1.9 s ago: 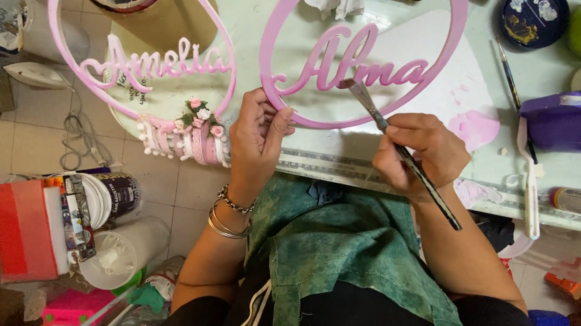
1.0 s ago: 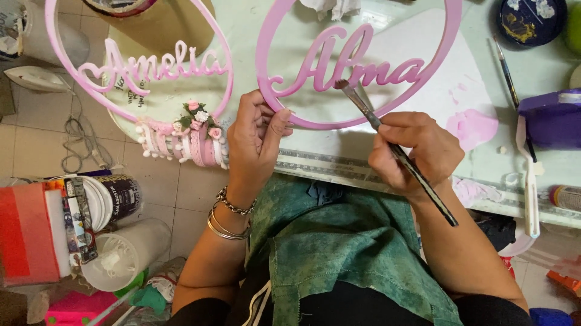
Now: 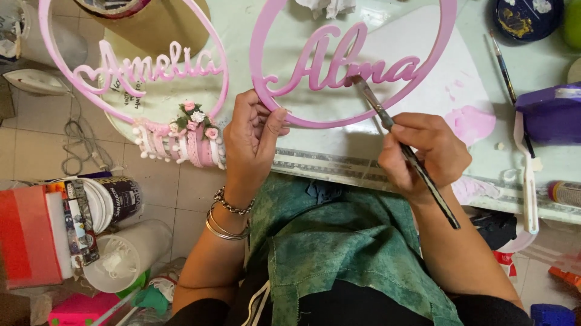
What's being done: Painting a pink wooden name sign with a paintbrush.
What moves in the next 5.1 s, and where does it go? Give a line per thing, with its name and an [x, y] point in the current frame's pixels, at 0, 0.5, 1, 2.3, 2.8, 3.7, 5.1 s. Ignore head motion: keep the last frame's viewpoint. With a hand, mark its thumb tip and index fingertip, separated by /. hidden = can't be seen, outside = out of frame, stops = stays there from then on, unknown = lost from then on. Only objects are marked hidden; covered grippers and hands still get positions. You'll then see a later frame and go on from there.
pink round "Alma" name sign: [349, 54] [349, 55] [341, 57] [342, 65] [344, 66] [352, 68] [357, 66]
flat paintbrush with dark handle: [406, 149] [415, 155] [535, 193] [536, 187] [506, 183] [511, 167] [418, 158]
left hand: [280, 111]/[272, 100] [280, 112]/[273, 101] [283, 112]/[277, 100] [289, 112]/[277, 101] [289, 113]/[279, 101] [288, 115]/[284, 101] [286, 112]/[278, 100]
right hand: [385, 129]/[391, 132] [393, 133]/[405, 139] [514, 168]/[508, 173] [504, 167]/[509, 166] [473, 163]/[474, 160] [477, 152]/[482, 148] [390, 136]/[401, 138]

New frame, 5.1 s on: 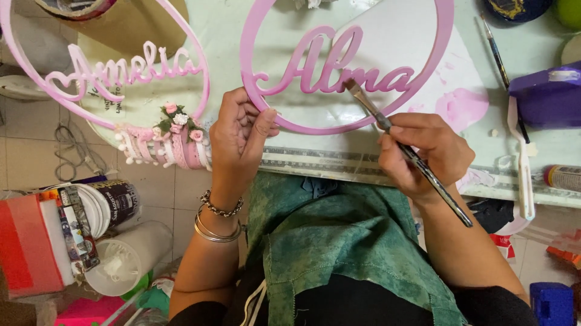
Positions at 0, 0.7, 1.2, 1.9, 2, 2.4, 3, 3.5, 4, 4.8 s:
flat paintbrush with dark handle: [409, 151] [413, 152] [412, 150] [414, 153] [406, 152] [406, 154] [391, 150] stops
right hand: [379, 129]/[390, 132] [385, 139]/[400, 132] [376, 132]/[387, 130] [379, 136]/[392, 134] [370, 135]/[383, 134] [373, 135]/[385, 135] [364, 134]/[372, 132] [369, 134]/[380, 129] [365, 131]/[375, 128] [363, 131]/[374, 128]

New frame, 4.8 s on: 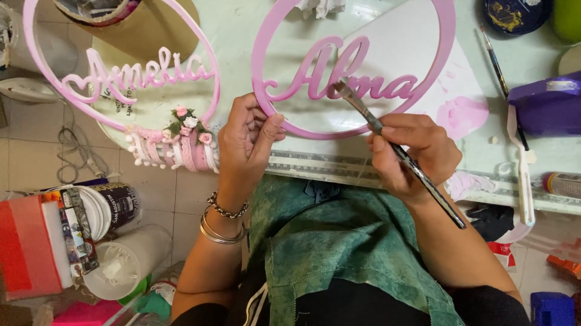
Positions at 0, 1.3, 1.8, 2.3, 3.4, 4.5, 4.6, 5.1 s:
flat paintbrush with dark handle: [400, 153] [413, 161] [444, 173] [438, 163] [441, 164] [456, 166] [454, 169] [448, 165]
right hand: [369, 135]/[379, 133] [385, 139]/[395, 140] [419, 151]/[430, 152] [418, 142]/[427, 145] [416, 142]/[426, 144] [439, 143]/[448, 148] [437, 147]/[447, 149] [431, 146]/[442, 148]

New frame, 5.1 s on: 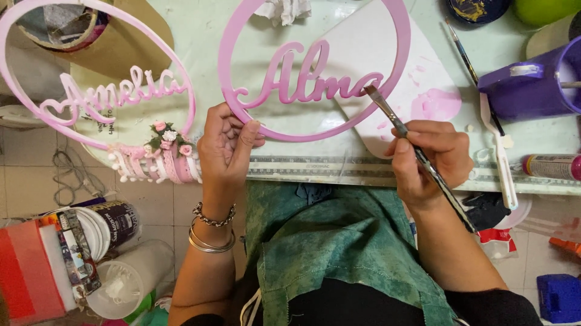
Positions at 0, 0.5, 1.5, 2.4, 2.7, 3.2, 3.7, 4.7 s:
flat paintbrush with dark handle: [420, 157] [422, 157] [362, 166] [347, 166] [331, 169] [337, 168] [329, 171] [335, 166]
left hand: [252, 124]/[245, 109] [254, 124]/[248, 110] [248, 128]/[242, 121] stops
right hand: [402, 139]/[413, 141] [405, 138]/[419, 138] [323, 152]/[334, 147] [311, 149]/[316, 147] [299, 150]/[305, 149] [302, 150]/[310, 155] [303, 157]/[310, 154] [306, 146]/[314, 151]

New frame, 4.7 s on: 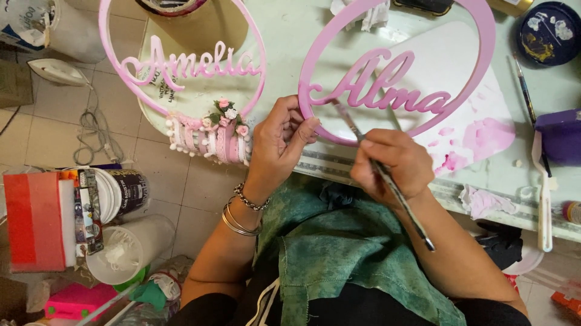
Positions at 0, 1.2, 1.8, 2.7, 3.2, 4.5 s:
pink round "Alma" name sign: [389, 75] [390, 76] [388, 76] [389, 76] [391, 76] [381, 86]
flat paintbrush with dark handle: [383, 173] [395, 181] [374, 170] [378, 172] [367, 219] outside
left hand: [315, 119]/[311, 110] [315, 118]/[312, 110] [312, 119]/[309, 111] [312, 119]/[309, 111] [318, 120]/[313, 109] [320, 130]/[316, 113]
right hand: [358, 148]/[365, 155] [370, 155]/[378, 156] [346, 147]/[356, 145] [360, 149]/[363, 151] [348, 213]/[354, 218] outside

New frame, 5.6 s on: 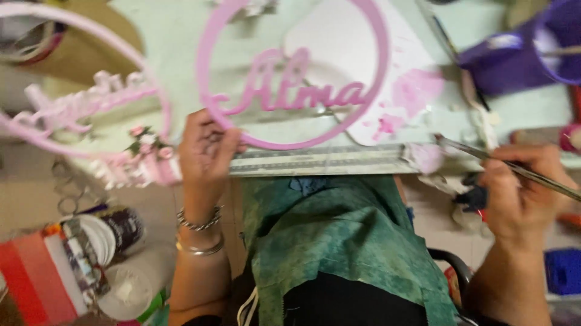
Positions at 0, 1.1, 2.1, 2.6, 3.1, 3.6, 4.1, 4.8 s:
pink round "Alma" name sign: [291, 72] [282, 70] [291, 69] [291, 69] [292, 69] [293, 69] [282, 79] [281, 102]
flat paintbrush with dark handle: [510, 167] [506, 120] [483, 147] [375, 136] [376, 134] [393, 137] outside outside
left hand: [237, 130]/[232, 121] [235, 128]/[223, 114] [233, 131]/[229, 118] [231, 132]/[228, 117] [232, 128]/[226, 116] [234, 131]/[230, 115] [224, 139]/[223, 123] [203, 116]/[211, 106]
right hand: [501, 161]/[500, 156] [483, 102]/[480, 100] [482, 136]/[488, 139] [352, 121]/[359, 113] [342, 118]/[351, 113] [365, 124]/[365, 122] outside outside

